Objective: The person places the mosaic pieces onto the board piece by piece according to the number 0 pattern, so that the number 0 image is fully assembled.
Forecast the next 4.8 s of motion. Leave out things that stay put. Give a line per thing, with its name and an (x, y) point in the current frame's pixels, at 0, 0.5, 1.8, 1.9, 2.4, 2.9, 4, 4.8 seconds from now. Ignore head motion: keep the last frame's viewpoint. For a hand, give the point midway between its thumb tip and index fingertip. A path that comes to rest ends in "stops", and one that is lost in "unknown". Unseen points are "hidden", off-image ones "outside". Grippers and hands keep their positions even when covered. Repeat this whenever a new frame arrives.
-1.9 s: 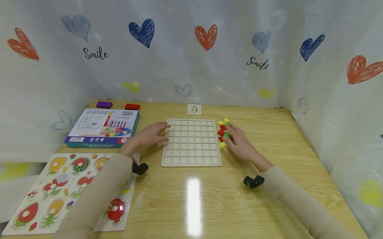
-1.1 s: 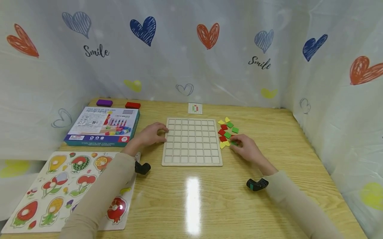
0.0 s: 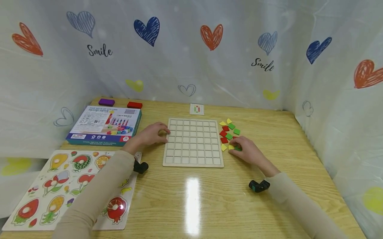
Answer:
yellow triangular mosaic piece: (231, 147) (230, 149) (191, 128) (188, 128) stops
right hand: (228, 147) (228, 149) (189, 128) (187, 127) (185, 127) (185, 128) (207, 124) (235, 120)

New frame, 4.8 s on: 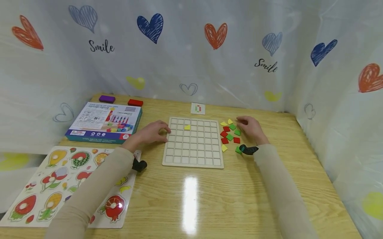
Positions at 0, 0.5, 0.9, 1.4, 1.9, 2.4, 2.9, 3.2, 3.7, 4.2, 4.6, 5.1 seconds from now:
yellow triangular mosaic piece: (230, 121) (230, 121) (231, 123) (240, 125) (241, 128) (241, 129) (240, 127) (226, 127) (204, 131) (200, 128) stops
right hand: (236, 121) (231, 120) (230, 122) (238, 126) (240, 128) (240, 129) (239, 127) (225, 127) (202, 131) (199, 129) stops

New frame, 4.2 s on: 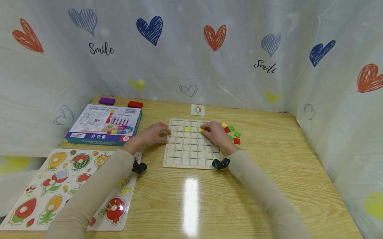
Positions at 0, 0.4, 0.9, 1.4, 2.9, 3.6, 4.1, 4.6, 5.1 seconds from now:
right hand: (199, 130) (198, 130) (198, 129) (199, 129) (238, 141) (238, 142) (237, 142) (238, 143) (237, 138)

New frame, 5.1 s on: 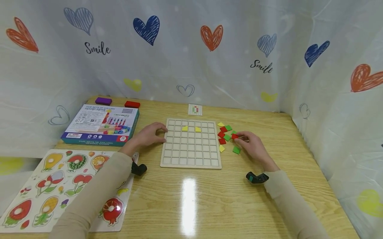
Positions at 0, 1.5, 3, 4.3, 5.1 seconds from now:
red square mosaic piece: (235, 137) (192, 128) stops
right hand: (234, 137) (191, 128) (212, 134) (221, 141) (228, 143)

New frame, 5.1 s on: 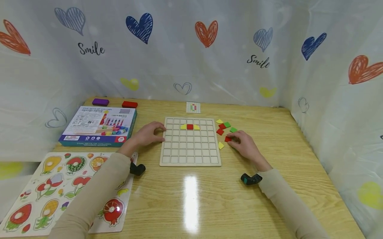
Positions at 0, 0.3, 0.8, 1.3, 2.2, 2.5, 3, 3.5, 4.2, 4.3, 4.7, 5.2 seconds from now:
red square mosaic piece: (228, 139) (228, 139) (228, 138) (220, 134) (198, 132) stops
right hand: (226, 140) (227, 139) (227, 138) (219, 134) (198, 132) (196, 132) (196, 132) (204, 131) (228, 133) (228, 133) (221, 132) (220, 132)

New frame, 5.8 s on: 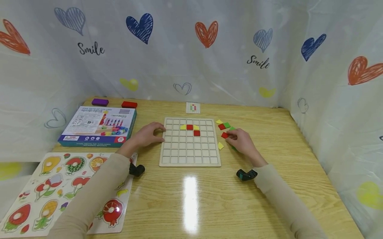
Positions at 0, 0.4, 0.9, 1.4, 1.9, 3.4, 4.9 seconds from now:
red square mosaic piece: (225, 135) (225, 135) (220, 132) (204, 137) (199, 138) stops
right hand: (225, 136) (225, 136) (220, 133) (204, 137) (199, 138) (209, 132) (220, 127)

